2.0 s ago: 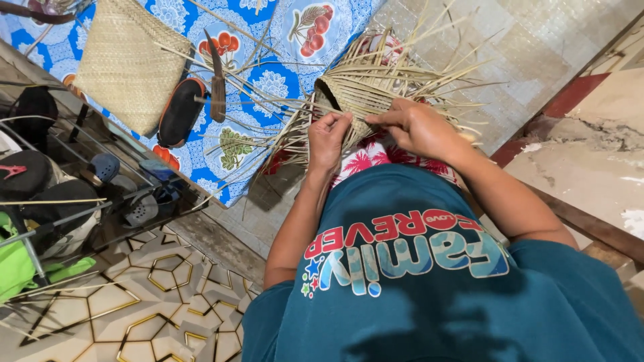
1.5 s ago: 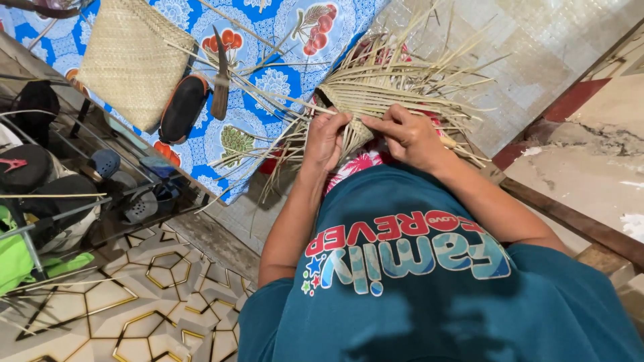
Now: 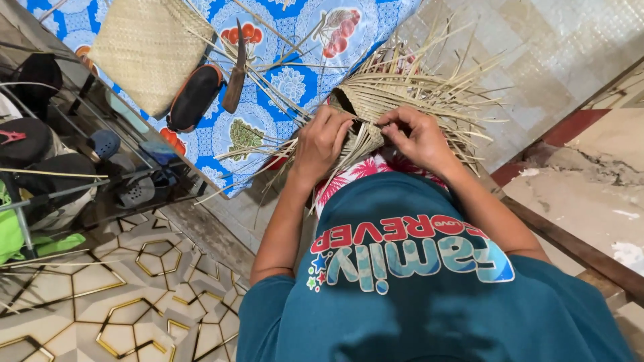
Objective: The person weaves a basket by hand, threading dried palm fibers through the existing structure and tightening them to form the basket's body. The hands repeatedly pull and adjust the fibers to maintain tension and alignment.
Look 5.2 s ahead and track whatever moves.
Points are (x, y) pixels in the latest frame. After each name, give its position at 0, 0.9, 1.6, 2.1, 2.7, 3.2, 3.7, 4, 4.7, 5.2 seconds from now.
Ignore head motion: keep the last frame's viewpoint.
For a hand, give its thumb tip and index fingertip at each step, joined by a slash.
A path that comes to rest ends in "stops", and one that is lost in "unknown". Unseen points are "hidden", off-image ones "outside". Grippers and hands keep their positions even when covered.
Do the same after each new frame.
left hand: (354, 121)/(353, 117) (359, 121)/(360, 119) (364, 124)/(361, 122) (366, 135)/(361, 137) (376, 125)/(370, 125) (366, 120)/(367, 123) (358, 115)/(358, 117) (370, 118)/(369, 119) (374, 114)/(372, 116) (373, 111)/(372, 112)
right hand: (384, 130)/(381, 122) (384, 132)/(383, 126) (383, 133)/(378, 127) (391, 132)/(380, 121) (388, 133)/(380, 121) (399, 144)/(374, 118) (415, 122)/(421, 127) (390, 123)/(389, 121) (422, 138)/(425, 142) (449, 164)/(452, 167)

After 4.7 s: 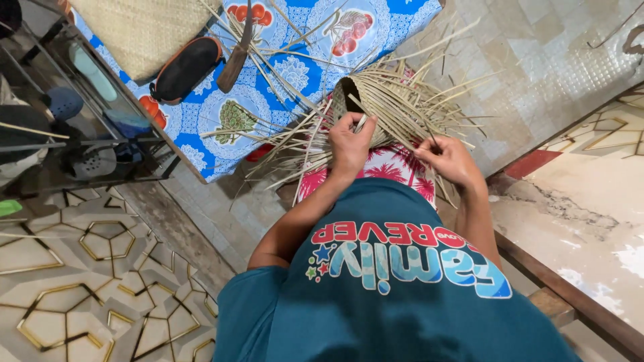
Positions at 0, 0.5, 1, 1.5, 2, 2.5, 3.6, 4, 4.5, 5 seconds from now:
wooden-handled weaving tool: hidden hidden hidden hidden (461, 162) (473, 154) (472, 156) (473, 157) (466, 139) (470, 121)
left hand: (375, 120)/(372, 122) (374, 117)/(373, 117) (348, 100)/(365, 109) (366, 106)/(367, 118) (363, 115)/(368, 112) (364, 120)/(365, 112) (360, 113)/(362, 105) (365, 116)/(366, 107) stops
right hand: (416, 151)/(418, 155) (433, 181)/(435, 183) (536, 134)/(536, 147) (398, 124)/(390, 109) (394, 131)/(385, 120) (400, 133)/(388, 127) (403, 129)/(391, 122) (402, 133)/(388, 125) (398, 125)/(384, 117) (402, 120)/(385, 115)

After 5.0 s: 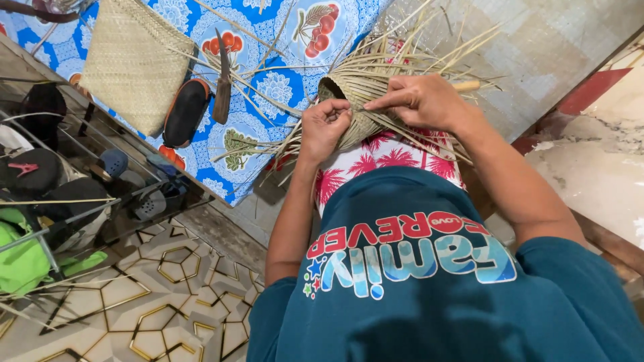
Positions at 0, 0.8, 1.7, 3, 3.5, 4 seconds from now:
wooden-handled weaving tool: (465, 86) (458, 74) (442, 119) (441, 124) (445, 125) (445, 129)
left hand: (350, 113)/(352, 103) (355, 110)/(358, 103) (347, 109)/(343, 94) (278, 153)/(275, 144) (339, 114)/(350, 108) (303, 109)/(304, 109)
right hand: (390, 105)/(370, 106) (387, 101)/(375, 104) (369, 106)/(355, 103) (367, 101)/(356, 97) (368, 111)/(361, 106) (369, 115)/(360, 108)

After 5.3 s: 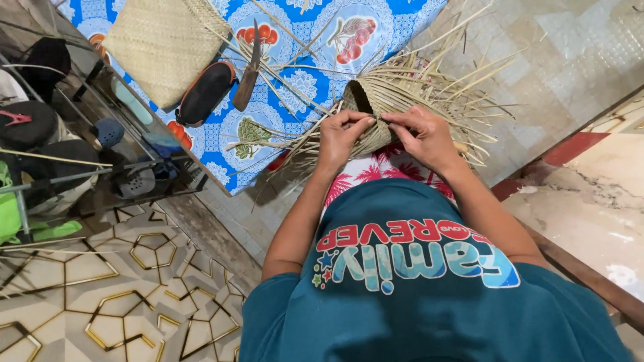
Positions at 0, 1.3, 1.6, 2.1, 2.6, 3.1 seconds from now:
wooden-handled weaving tool: (460, 147) (463, 141) (466, 139) (471, 142) (479, 147) hidden
left hand: (373, 120)/(370, 112) (368, 119)/(362, 109) (370, 120)/(366, 107) (376, 118)/(371, 119) (374, 126)/(366, 126) (381, 123)/(367, 130)
right hand: (392, 125)/(385, 116) (392, 128)/(385, 123) (394, 127)/(385, 123) (399, 128)/(390, 122) (413, 136)/(388, 123) (426, 127)/(420, 119)

